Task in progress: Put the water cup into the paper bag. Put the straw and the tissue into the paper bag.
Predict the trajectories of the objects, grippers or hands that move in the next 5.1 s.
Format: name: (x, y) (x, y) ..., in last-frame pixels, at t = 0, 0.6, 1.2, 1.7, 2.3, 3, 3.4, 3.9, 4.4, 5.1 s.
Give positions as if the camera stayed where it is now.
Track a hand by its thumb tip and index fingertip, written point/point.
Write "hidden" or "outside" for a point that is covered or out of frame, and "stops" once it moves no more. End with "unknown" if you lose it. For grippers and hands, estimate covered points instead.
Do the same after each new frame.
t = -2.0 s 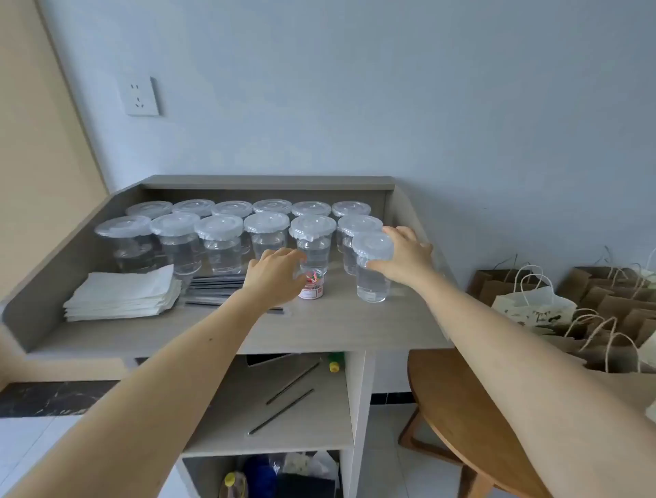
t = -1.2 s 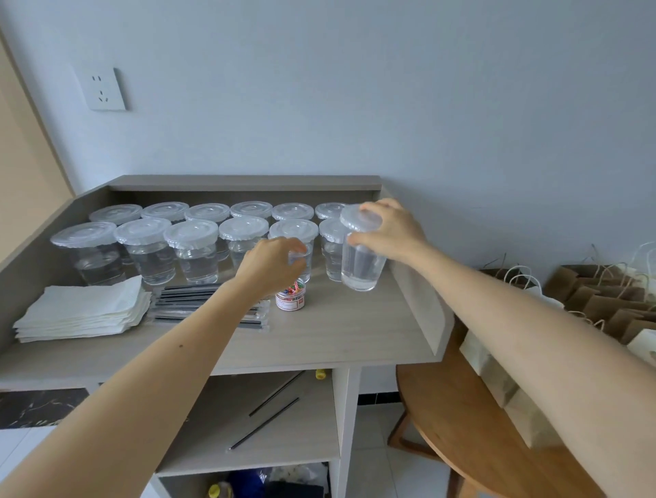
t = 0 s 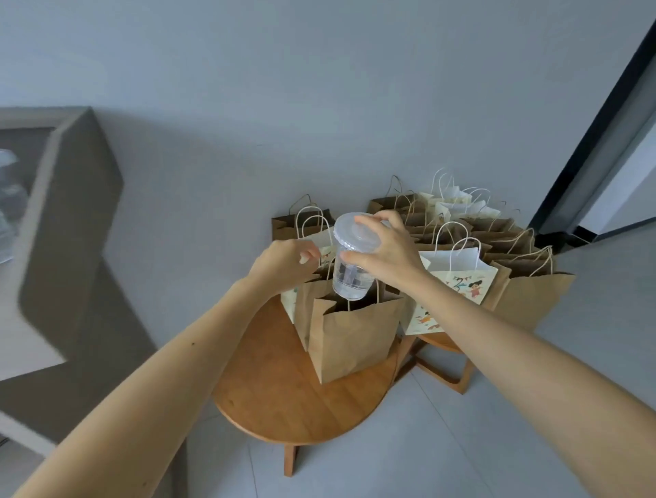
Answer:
clear lidded water cup: (355, 257) (403, 237) (380, 253) (353, 319) (353, 329) (375, 290) hidden hidden hidden hidden
brown paper bag with handles: (355, 335) (347, 346) (345, 347) (354, 335) (358, 335) (357, 324) stops
left hand: (314, 256)/(321, 257) (339, 291)/(348, 282) (362, 329)/(335, 286) (366, 317)/(329, 275) (359, 318)/(327, 279) (333, 299)/(328, 287) (213, 373)/(203, 356) outside outside outside
right hand: (342, 250)/(354, 214) (400, 244)/(392, 218) (378, 259)/(373, 233) (360, 324)/(338, 309) (363, 335)/(341, 321) (377, 259)/(371, 256) (254, 349)/(239, 354) outside outside outside

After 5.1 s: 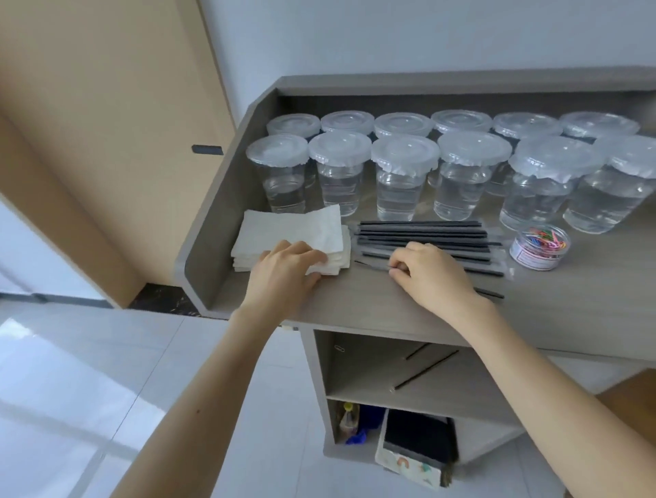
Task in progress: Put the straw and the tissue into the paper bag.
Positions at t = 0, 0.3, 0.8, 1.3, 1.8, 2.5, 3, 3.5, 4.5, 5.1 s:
wrapped black straw: (428, 279) (414, 282) (412, 281) (411, 271) (568, 310) outside outside outside outside outside
white paper tissue: (289, 232) (289, 230) (292, 228) (323, 224) (519, 267) outside outside outside outside outside
left hand: (320, 268)/(325, 256) (327, 253)/(321, 240) (319, 234)/(322, 237) (319, 212)/(316, 219) (524, 247)/(526, 257) outside outside outside outside outside
right hand: (391, 263)/(391, 265) (390, 267)/(391, 268) (390, 269)/(390, 269) (397, 265)/(398, 264) (548, 274)/(555, 276) outside outside outside outside outside

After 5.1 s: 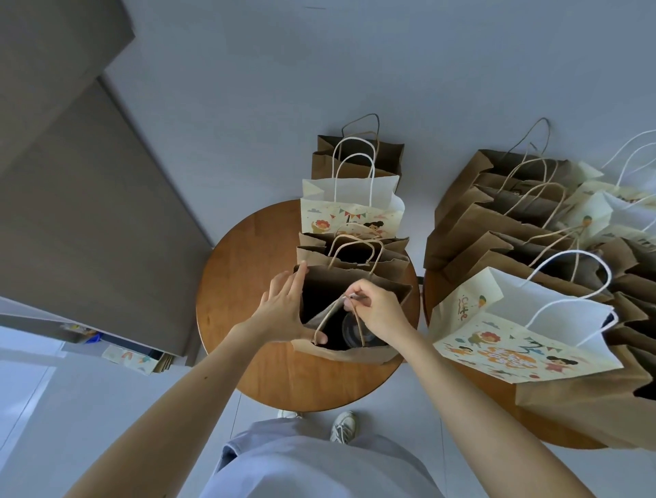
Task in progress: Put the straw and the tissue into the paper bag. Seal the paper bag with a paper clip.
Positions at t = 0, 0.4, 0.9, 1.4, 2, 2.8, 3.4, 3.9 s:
left hand: (332, 333)/(307, 259) (329, 328)/(312, 263) (280, 300)/(283, 279) outside outside outside outside outside
right hand: (345, 300)/(343, 292) (355, 315)/(350, 295) (329, 275)/(323, 268) outside outside outside outside outside

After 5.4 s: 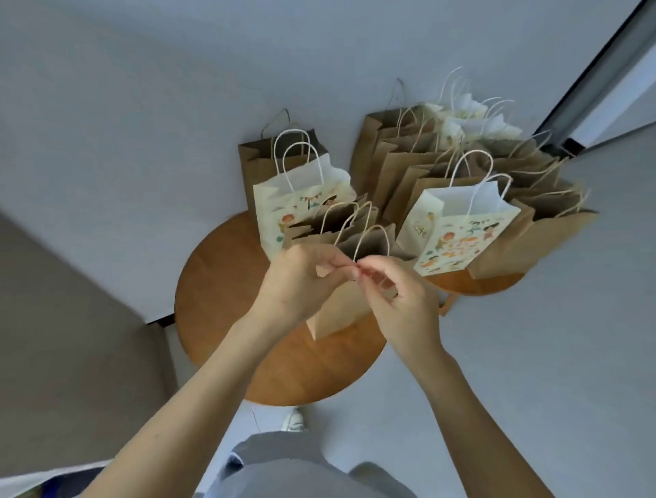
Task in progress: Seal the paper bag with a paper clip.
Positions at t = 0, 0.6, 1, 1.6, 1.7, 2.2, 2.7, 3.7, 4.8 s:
brown paper bag with handles: (343, 291) (370, 265) (365, 269) (365, 271) (366, 273) (363, 276) (361, 280) (359, 283) (318, 317)
pink paper clip: (359, 270) (383, 226) (375, 236) (363, 249) (362, 253) (362, 257) (360, 260) (360, 263) (316, 288)
left hand: (360, 267)/(360, 267) (354, 255)/(349, 255) (374, 288)/(346, 235) (358, 260)/(353, 262) (357, 258)/(356, 267) (355, 260)/(355, 267) (355, 259)/(357, 269) (347, 262)/(353, 266) (285, 301)/(281, 311)
right hand: (358, 272)/(359, 258) (383, 226)/(378, 223) (378, 229)/(372, 229) (363, 241)/(358, 240) (360, 243)/(358, 242) (361, 248)/(358, 245) (360, 253)/(358, 248) (359, 262)/(361, 257) (337, 280)/(339, 277)

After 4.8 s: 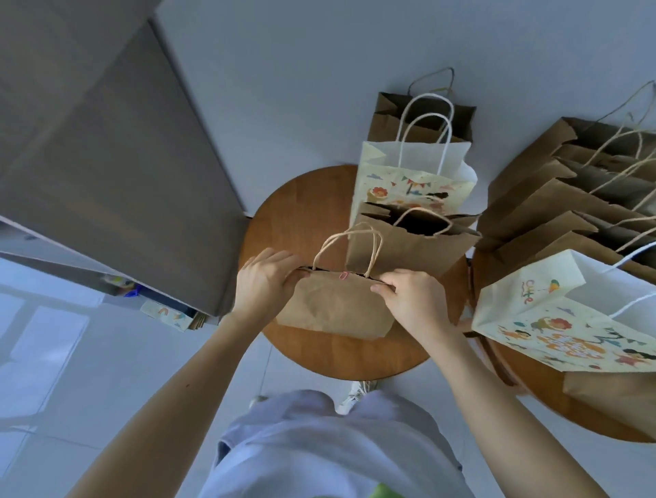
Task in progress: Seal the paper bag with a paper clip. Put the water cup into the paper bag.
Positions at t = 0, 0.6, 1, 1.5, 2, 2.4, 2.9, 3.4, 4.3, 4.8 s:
brown paper bag with handles: (338, 302) (271, 242) (288, 177) (320, 151) (322, 144) stops
pink paper clip: (344, 275) (263, 203) (281, 136) (315, 108) (321, 102) hidden hidden hidden hidden hidden
left hand: (304, 267)/(299, 274) (220, 193)/(220, 193) (243, 125)/(248, 127) (282, 100)/(288, 104) (287, 107)/(289, 86) (263, 123)/(263, 103) (153, 234)/(164, 206) outside outside outside
right hand: (372, 282)/(378, 281) (291, 206)/(307, 220) (308, 136)/(313, 142) (347, 105)/(345, 105) (353, 107)/(351, 96) (306, 130)/(304, 113) (187, 218)/(185, 200) outside outside outside

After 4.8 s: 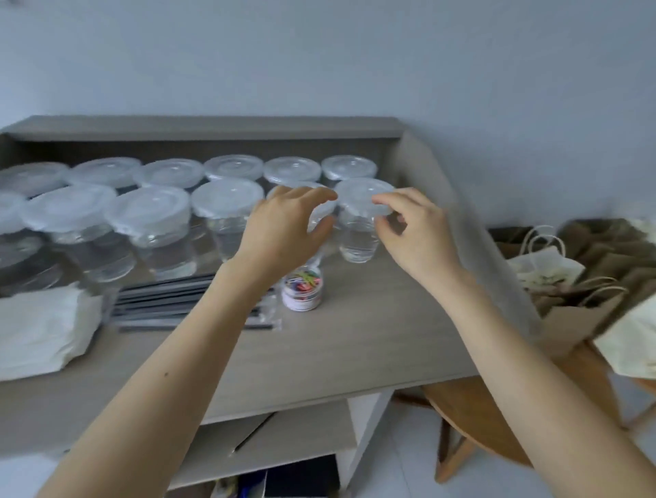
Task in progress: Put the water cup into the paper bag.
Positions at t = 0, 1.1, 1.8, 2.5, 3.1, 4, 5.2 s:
clear lidded water cup: (361, 220) (365, 235) outside outside outside (634, 260) (541, 324)
left hand: (330, 214)/(331, 194) (322, 228)/(307, 199) outside/(465, 451) outside (647, 316)/(638, 308) (564, 303)/(549, 291) (593, 324)/(548, 278)
right hand: (379, 219)/(373, 201) (349, 230)/(347, 193) outside/(546, 456) outside outside (649, 260)/(640, 240) (564, 333)/(535, 317)

